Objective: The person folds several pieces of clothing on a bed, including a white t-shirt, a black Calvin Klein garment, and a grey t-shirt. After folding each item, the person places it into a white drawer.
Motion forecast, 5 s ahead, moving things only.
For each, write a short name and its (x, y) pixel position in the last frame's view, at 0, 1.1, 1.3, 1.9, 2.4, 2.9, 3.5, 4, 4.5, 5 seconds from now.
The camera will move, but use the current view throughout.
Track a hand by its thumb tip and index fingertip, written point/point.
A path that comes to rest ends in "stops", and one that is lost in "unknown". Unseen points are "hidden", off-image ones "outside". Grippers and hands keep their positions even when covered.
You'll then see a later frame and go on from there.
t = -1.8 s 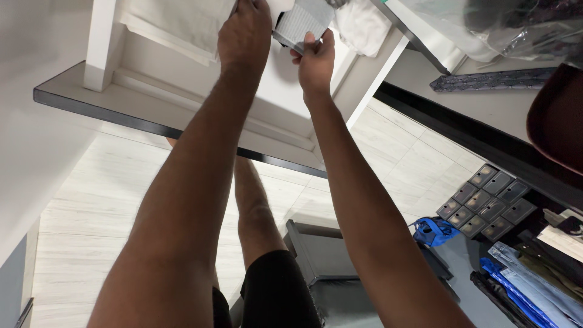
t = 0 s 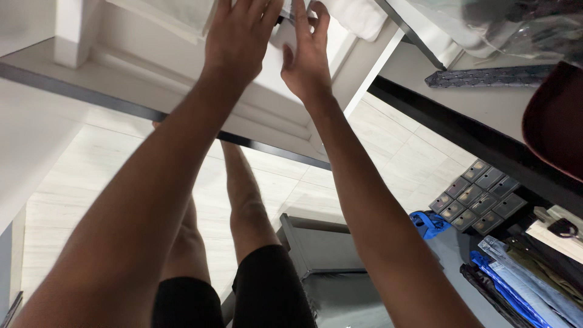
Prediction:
folded light grey ribbed garment: (290, 8) (314, 3) (314, 3) hidden hidden hidden hidden hidden hidden hidden
left hand: (255, 41)/outside outside outside outside outside outside outside outside outside outside
right hand: (290, 50)/outside outside outside outside outside outside outside outside outside outside

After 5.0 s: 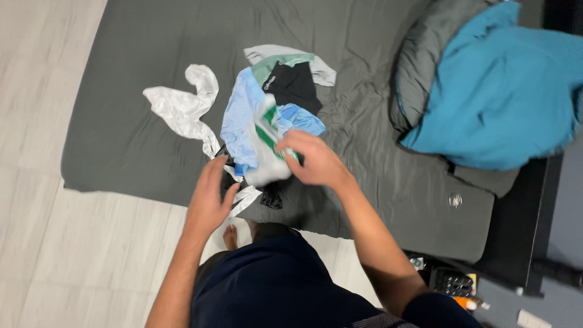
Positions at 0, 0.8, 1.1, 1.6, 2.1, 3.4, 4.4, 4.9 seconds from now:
white Lacoste boxer briefs with green waistband: (269, 146) outside outside outside (420, 313) (433, 220) (362, 191) (359, 198)
left hand: (237, 185)/(226, 157) (338, 323)/(346, 295) outside outside (383, 315)/(377, 307) (388, 234)/(386, 224) (336, 218)/(328, 218) (336, 220)/(332, 220)
right hand: (284, 157)/(278, 153) outside outside outside outside (474, 201)/(480, 198) (365, 240)/(365, 241) (363, 253)/(364, 255)

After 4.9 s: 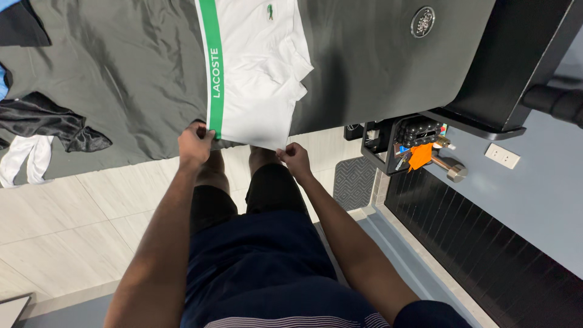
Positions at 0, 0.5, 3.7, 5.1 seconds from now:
white Lacoste boxer briefs with green waistband: (253, 73) (260, 63) (252, 61) (250, 87)
left hand: (213, 130)/(209, 131) (246, 90)/(234, 56) (218, 6)/outside (248, 78)/(230, 33)
right hand: (279, 151)/(282, 153) (287, 77)/(288, 63) (287, 1)/outside (264, 63)/(277, 33)

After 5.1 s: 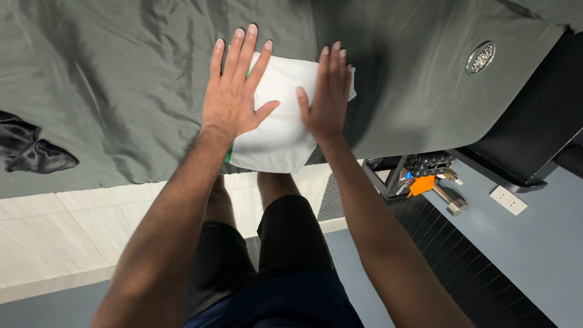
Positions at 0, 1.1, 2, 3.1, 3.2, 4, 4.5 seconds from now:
white Lacoste boxer briefs with green waistband: (278, 114) (281, 112) (286, 93) (282, 88) (286, 90) (288, 93) (265, 86)
left hand: (277, 102)/(264, 42) (228, 158)/(249, 124) (236, 78)/(231, 57) (277, 96)/(267, 45) (278, 101)/(267, 44) (304, 119)/(310, 78) (257, 92)/(251, 58)
right hand: (299, 86)/(325, 51) (303, 165)/(294, 153) (335, 74)/(335, 75) (288, 90)/(307, 57) (307, 88)/(330, 57) (321, 104)/(327, 100) (269, 105)/(284, 82)

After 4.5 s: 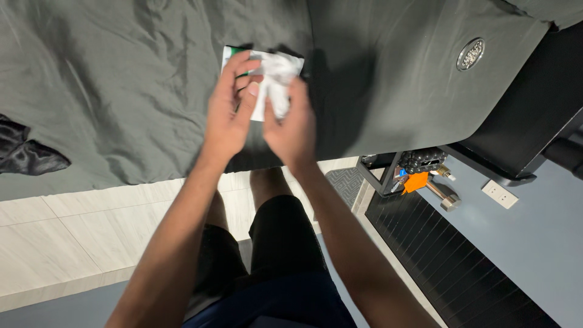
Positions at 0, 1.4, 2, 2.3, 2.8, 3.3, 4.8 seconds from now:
white Lacoste boxer briefs with green waistband: (264, 82) (258, 88) (245, 249) outside outside outside outside
left hand: (256, 88)/(250, 55) (233, 114)/(201, 66) (95, 261)/(223, 165) outside/(139, 308) outside outside outside
right hand: (269, 102)/(282, 78) (270, 104)/(300, 86) (267, 271)/(246, 263) outside outside outside outside

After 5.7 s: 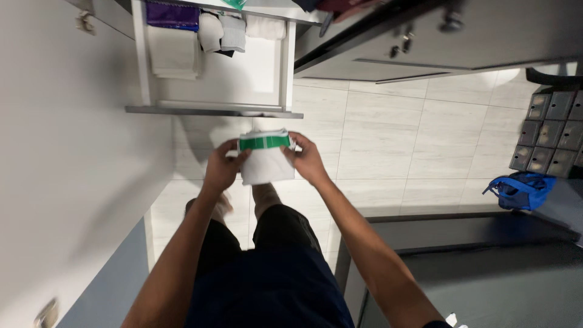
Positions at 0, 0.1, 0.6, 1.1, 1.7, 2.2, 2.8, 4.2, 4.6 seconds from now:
white Lacoste boxer briefs with green waistband: (266, 157) (265, 130) (263, 58) (260, 61) (265, 64) (265, 64) (265, 64) hidden hidden
left hand: (249, 151)/(244, 141) (248, 122)/(244, 115) (251, 60)/(239, 43) (258, 85)/(258, 58) (243, 114)/(234, 93) (240, 214)/(240, 196) (315, 277)/(326, 264) outside outside
right hand: (282, 147)/(283, 135) (282, 122)/(283, 111) (288, 65)/(294, 45) (270, 86)/(269, 50) (267, 124)/(272, 95) (280, 221)/(283, 201) outside/(333, 325) outside outside

